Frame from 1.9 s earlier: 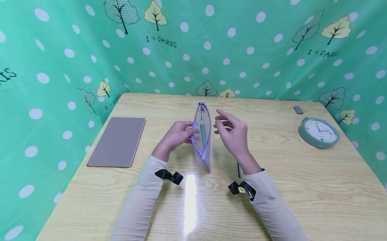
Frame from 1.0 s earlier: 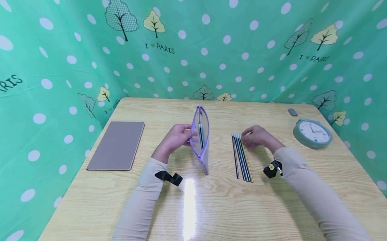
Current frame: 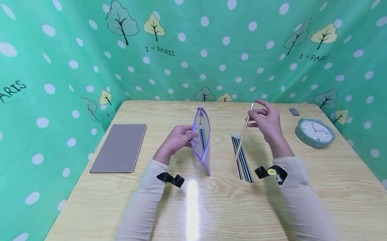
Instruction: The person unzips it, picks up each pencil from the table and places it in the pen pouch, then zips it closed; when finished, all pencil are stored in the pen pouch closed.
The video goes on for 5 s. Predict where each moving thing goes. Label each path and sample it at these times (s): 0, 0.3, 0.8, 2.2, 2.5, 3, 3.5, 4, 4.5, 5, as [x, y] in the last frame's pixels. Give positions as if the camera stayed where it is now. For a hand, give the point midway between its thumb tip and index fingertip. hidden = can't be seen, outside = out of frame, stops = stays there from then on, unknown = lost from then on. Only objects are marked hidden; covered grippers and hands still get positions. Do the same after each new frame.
yellow pencil: [244, 132] [239, 123] [224, 124] hidden hidden hidden hidden hidden hidden hidden
black pencil: [245, 159] [245, 159] [245, 159] [245, 159] [245, 159] [245, 159] [245, 159] [249, 159] [247, 140] [234, 126]
right hand: [250, 105] [255, 99] [240, 103] [213, 116] [222, 112] [235, 125] [239, 139] [239, 139] [248, 114] [250, 104]

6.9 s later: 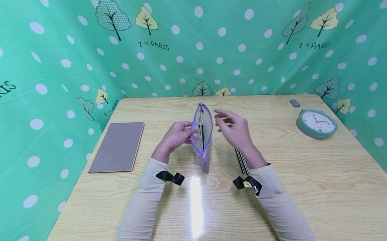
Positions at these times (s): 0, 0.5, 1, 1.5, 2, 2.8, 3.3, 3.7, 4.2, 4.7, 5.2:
light blue pencil: [244, 153] [244, 153] [246, 153] [241, 138] [231, 127] [217, 126] [211, 128] hidden hidden hidden hidden
dark striped pencil: [243, 159] [243, 159] [243, 159] [243, 159] [243, 159] [243, 159] [243, 159] [243, 159] [243, 159] [243, 154] [242, 133]
right hand: [215, 115] [235, 129] [235, 133] [238, 112] [240, 99] [222, 105] [211, 112] [220, 108] [233, 127] [234, 132] [243, 106]

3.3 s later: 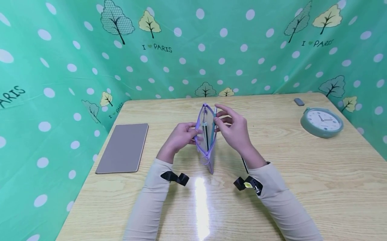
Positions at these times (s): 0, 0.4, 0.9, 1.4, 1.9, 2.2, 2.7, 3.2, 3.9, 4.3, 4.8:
dark striped pencil: [244, 154] [244, 154] [244, 154] [245, 153] [243, 132] [242, 125] [243, 117] [210, 128] [198, 133] [196, 132] hidden
right hand: [213, 112] [222, 107] [236, 127] [237, 132] [245, 105] [256, 100] [268, 96] [239, 104] [216, 117] [217, 115] [238, 106]

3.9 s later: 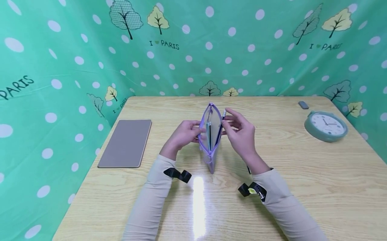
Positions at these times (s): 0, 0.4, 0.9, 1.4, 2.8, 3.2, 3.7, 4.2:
dark striped pencil: [250, 155] [250, 155] [250, 155] [250, 155] [242, 122] [235, 120] [227, 124] [217, 130]
right hand: [222, 116] [224, 114] [245, 106] [240, 124] [259, 97] [256, 96] [241, 102] [218, 116]

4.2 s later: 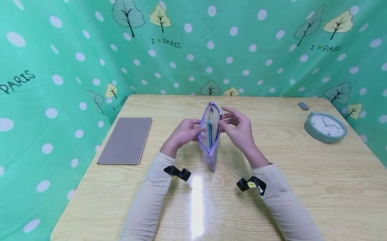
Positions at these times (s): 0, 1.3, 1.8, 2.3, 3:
purple mesh zipper pen pouch: [210, 136] [211, 131] [216, 126] [221, 120] hidden
left hand: [203, 127] [202, 125] [199, 125] [212, 130] unknown
right hand: [219, 115] [202, 159] [204, 143] [213, 125] unknown

